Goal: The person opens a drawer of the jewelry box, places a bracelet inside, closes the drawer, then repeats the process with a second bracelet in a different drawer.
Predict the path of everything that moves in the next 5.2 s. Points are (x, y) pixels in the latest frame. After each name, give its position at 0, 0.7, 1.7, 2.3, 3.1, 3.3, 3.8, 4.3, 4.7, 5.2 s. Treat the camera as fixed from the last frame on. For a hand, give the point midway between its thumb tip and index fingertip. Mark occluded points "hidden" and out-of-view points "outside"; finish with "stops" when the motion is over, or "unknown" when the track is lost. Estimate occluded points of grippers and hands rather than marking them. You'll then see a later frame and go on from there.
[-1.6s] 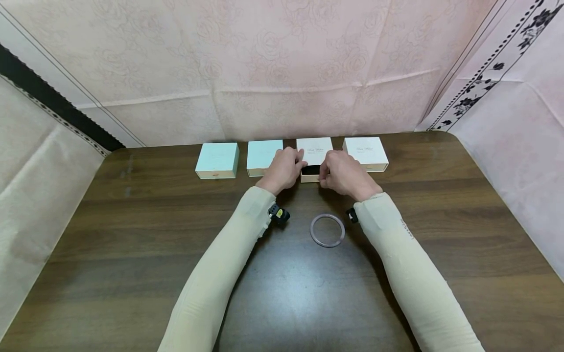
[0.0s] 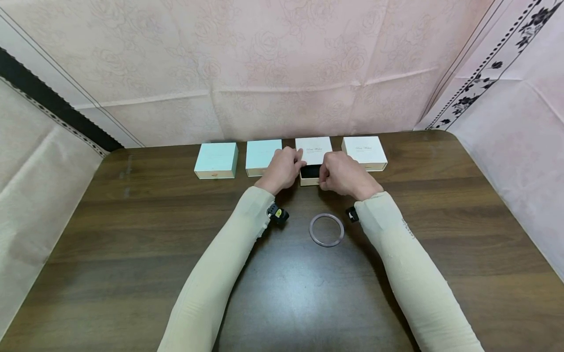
right hand: (322, 186) (323, 187) (323, 189) (324, 190) (324, 190) (324, 191) (326, 193) (325, 194) stops

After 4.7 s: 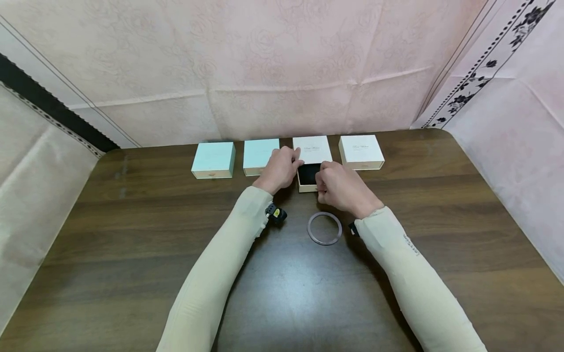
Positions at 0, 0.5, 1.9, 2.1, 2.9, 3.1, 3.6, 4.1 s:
right hand: (323, 194) (323, 196) (324, 199) (323, 199) (320, 206) (320, 215) (317, 230) (319, 230)

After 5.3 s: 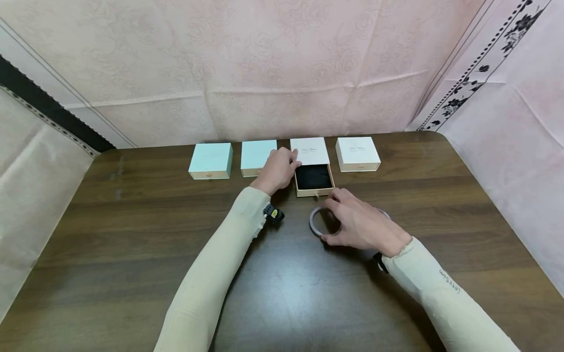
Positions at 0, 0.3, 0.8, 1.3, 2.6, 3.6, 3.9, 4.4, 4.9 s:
pale purple bangle bracelet: (326, 222) (327, 216) (328, 209) (328, 201) (320, 186) (315, 180) (314, 180) stops
right hand: (320, 223) (321, 218) (322, 211) (324, 201) (313, 187) (313, 185) (311, 182) stops

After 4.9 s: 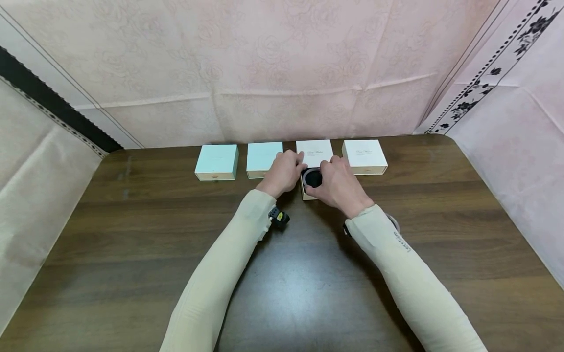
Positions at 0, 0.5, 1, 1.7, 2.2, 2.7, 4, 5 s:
right hand: (315, 183) (315, 184) (315, 184) (325, 185) (326, 193) (325, 204) (324, 203) (323, 199)

